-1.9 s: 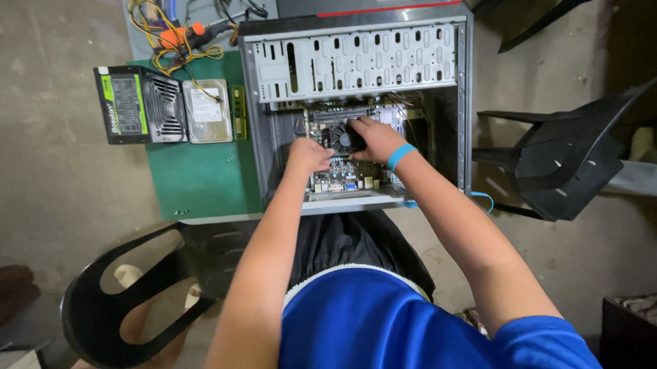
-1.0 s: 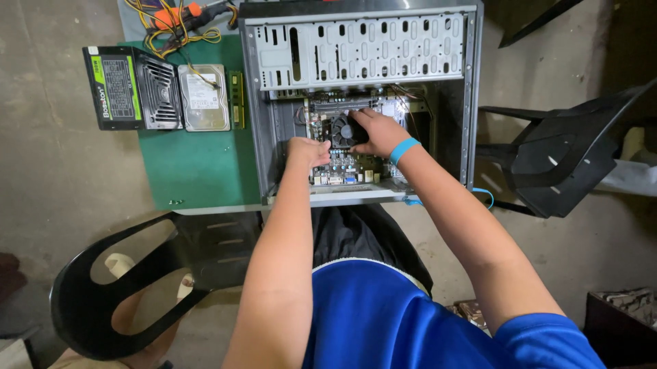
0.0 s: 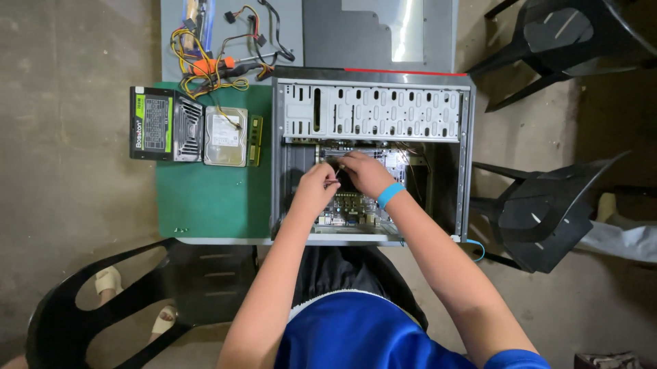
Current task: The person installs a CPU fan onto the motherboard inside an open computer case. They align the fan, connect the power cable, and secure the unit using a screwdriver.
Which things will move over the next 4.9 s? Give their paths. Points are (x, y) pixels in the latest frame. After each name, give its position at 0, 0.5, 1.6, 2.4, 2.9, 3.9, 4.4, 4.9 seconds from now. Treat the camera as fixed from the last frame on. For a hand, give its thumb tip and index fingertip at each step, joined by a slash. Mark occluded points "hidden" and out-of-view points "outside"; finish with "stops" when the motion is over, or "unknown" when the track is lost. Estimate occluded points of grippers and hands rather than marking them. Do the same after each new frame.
left hand: (339, 186)/(334, 180) (336, 170)/(327, 161) (312, 162)/(307, 159) (323, 169)/(318, 168) (324, 168)/(318, 169) (326, 168)/(319, 167) (296, 207)/(268, 183) (287, 202)/(272, 188)
right hand: (345, 170)/(341, 166) (337, 167)/(332, 157) (352, 173)/(354, 169) (350, 175)/(352, 168) (350, 176)/(352, 167) (367, 178)/(367, 172) (445, 204)/(464, 191) (455, 204)/(469, 200)

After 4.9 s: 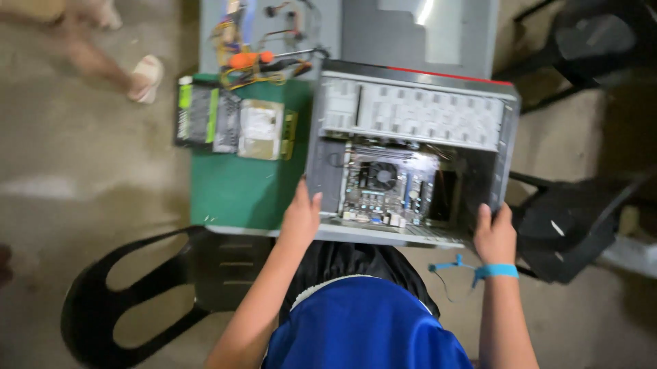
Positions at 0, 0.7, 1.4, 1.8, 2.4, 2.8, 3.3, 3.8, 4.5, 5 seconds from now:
green RAM stick: (289, 135) (289, 135) (286, 171) (287, 169) (265, 201) (397, 162) (378, 150) (372, 149) (376, 151) (377, 152)
left hand: (319, 195)/(304, 180) (287, 171)/(287, 158) (279, 193)/(268, 183) (278, 190)/(271, 183) (246, 217)/(245, 208) (373, 157)/(373, 153) (354, 150)/(350, 146) (345, 147)/(346, 142) (352, 147)/(353, 144) (355, 151)/(354, 147)
right hand: (485, 206)/(498, 202) (401, 200)/(411, 186) (386, 208)/(394, 196) (384, 211)/(390, 199) (397, 190)/(398, 177) (411, 172)/(412, 161) (406, 158)/(407, 159) (398, 153)/(396, 156) (400, 154)/(398, 156) (404, 157)/(400, 155)

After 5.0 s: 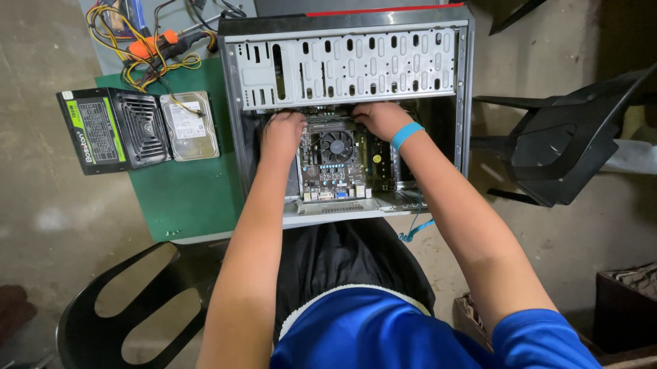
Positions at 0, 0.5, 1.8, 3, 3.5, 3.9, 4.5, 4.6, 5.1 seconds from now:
left hand: (305, 124)/(304, 119) (305, 127)/(302, 125) (310, 120)/(298, 124) (309, 123)/(300, 128) (308, 121)/(297, 125) (301, 128)/(300, 126) (302, 126)/(300, 126) (303, 126)/(300, 127) (293, 184)/(290, 175)
right hand: (358, 118)/(355, 117) (366, 114)/(366, 112) (356, 113)/(369, 113) (350, 125)/(369, 135) (346, 125)/(367, 124) (354, 119)/(355, 122) (358, 122)/(356, 121) (359, 121)/(355, 121) (372, 151)/(374, 146)

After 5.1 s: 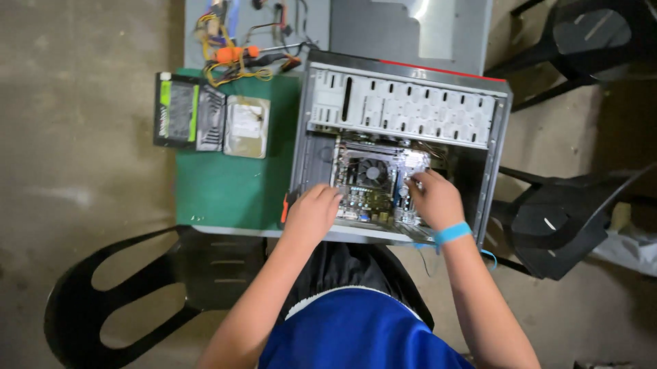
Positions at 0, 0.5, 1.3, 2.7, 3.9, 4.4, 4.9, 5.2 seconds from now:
long screwdriver with red and black handle: (286, 203) (286, 203) (246, 208) (446, 237) (443, 237) (442, 232) stops
left hand: (340, 196)/(338, 188) (215, 219)/(210, 218) (244, 253)/(228, 238) (359, 217)/(383, 208) stops
right hand: (409, 184)/(411, 180) (399, 225)/(403, 223) (404, 220)/(408, 219) (437, 248)/(449, 236) (433, 251)/(445, 238) (433, 244)/(443, 231) (434, 241)/(442, 228) (434, 239)/(443, 227)

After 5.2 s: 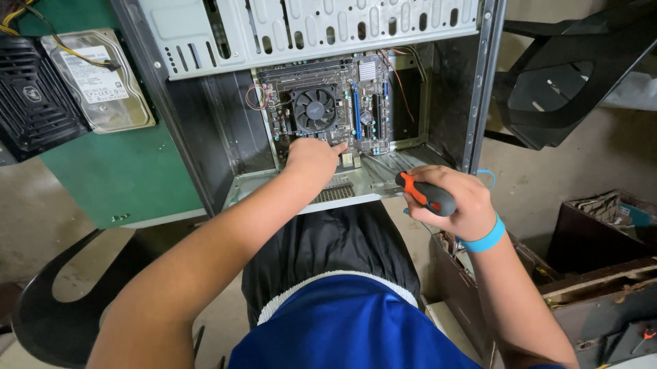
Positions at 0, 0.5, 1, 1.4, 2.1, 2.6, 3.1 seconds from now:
long screwdriver with red and black handle: (412, 186) (404, 191) (397, 190) (396, 200) (392, 190) (392, 191) (394, 196)
left hand: (309, 166)/(340, 143) (308, 165)/(340, 144) (350, 179)/(371, 152) (394, 195)/(395, 190) (399, 209)/(404, 192) (395, 212)/(399, 200) (399, 203)/(401, 194)
right hand: (402, 199)/(412, 180) (393, 211)/(399, 186) (385, 202)/(409, 191) (379, 226)/(412, 204) (397, 256)/(400, 236) (389, 253)/(401, 230) (384, 252)/(415, 224)

